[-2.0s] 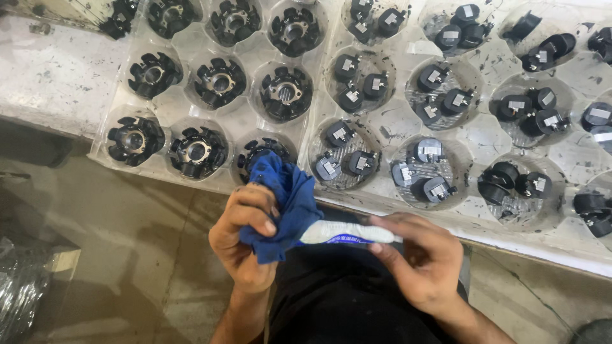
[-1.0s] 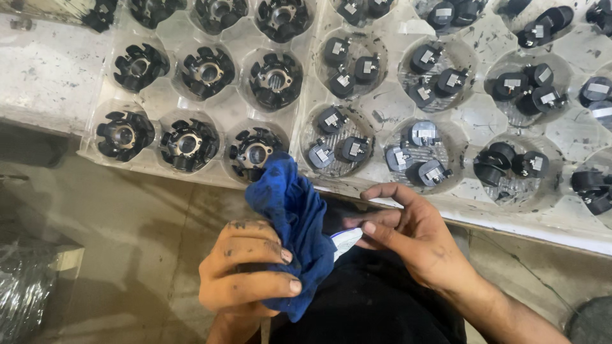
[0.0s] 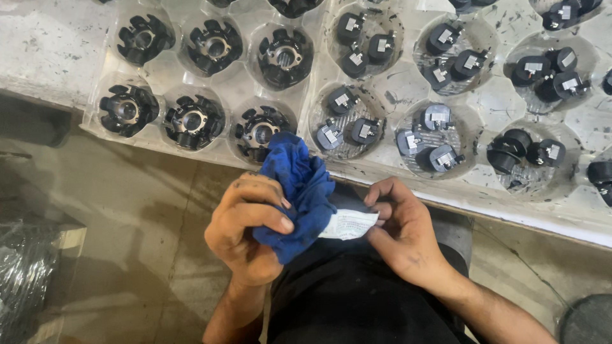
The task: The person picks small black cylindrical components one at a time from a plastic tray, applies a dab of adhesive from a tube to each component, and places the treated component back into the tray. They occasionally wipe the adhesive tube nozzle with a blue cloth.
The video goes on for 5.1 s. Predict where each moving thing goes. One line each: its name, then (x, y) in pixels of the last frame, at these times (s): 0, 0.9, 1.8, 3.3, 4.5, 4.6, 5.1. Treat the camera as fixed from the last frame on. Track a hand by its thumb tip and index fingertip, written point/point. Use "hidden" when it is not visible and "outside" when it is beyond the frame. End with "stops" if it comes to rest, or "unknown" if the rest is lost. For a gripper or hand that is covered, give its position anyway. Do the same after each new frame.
blue cloth: (296, 196) (304, 188) (308, 187) (303, 187) stops
left hand: (295, 231)/(282, 216) (294, 199)/(294, 195) (299, 200)/(303, 198) (294, 196)/(294, 188) (290, 190)/(290, 187) (288, 187)/(289, 182) (288, 182)/(293, 173)
right hand: (369, 237)/(366, 205) (357, 245)/(363, 252) (368, 242)/(360, 253) (367, 243)/(352, 251) (355, 261)/(358, 269) (357, 261)/(356, 268) (366, 250)/(353, 263)

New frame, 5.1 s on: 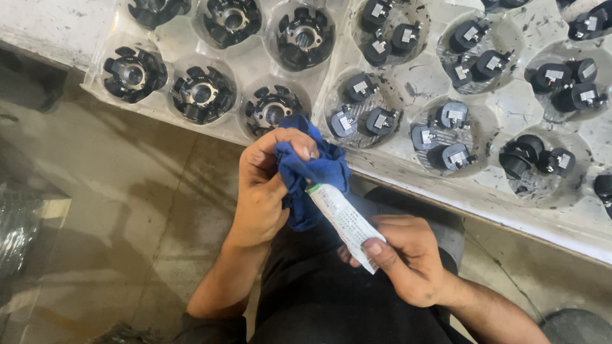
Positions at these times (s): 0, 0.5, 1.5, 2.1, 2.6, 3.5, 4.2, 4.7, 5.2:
blue cloth: (311, 172) (310, 171) (314, 169) (326, 185) (315, 186) (303, 175) (169, 154) outside outside
white and blue adhesive tube: (343, 220) (345, 211) (332, 220) (354, 231) (349, 239) (359, 199) (363, 166) (410, 185) (513, 221)
left hand: (300, 165)/(304, 157) (302, 159)/(302, 154) (298, 153)/(302, 141) (318, 154)/(327, 146) (305, 166)/(308, 159) (288, 192)/(294, 172) (97, 111)/(71, 85) outside outside
right hand: (368, 242)/(353, 255) (355, 248)/(344, 245) (363, 275)/(359, 277) (375, 296)/(365, 286) (357, 316)/(352, 276) (368, 206)/(384, 180) (380, 185)/(377, 154) (433, 202)/(419, 173) (521, 247)/(522, 217)

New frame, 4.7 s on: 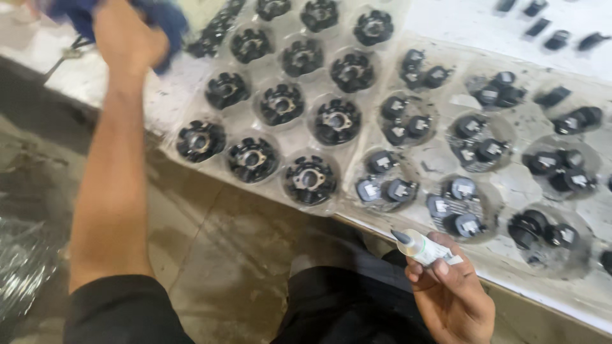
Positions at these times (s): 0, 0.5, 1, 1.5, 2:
blue cloth: (143, 21) (195, 65) stops
white and blue adhesive tube: (426, 250) (528, 294) (554, 294) (522, 319) (528, 329)
small black cylindrical component: (486, 96) (486, 96) (480, 91) (456, 220) (460, 241)
left hand: (171, 19)/(160, 4) (464, 87)/(466, 62) (473, 107)/(474, 83) (453, 245)/(459, 198) (456, 258)/(464, 220)
right hand: (448, 268)/(433, 240) (540, 322)/(538, 291) (553, 320)/(574, 304) (529, 337)/(570, 343) (534, 343)/outside

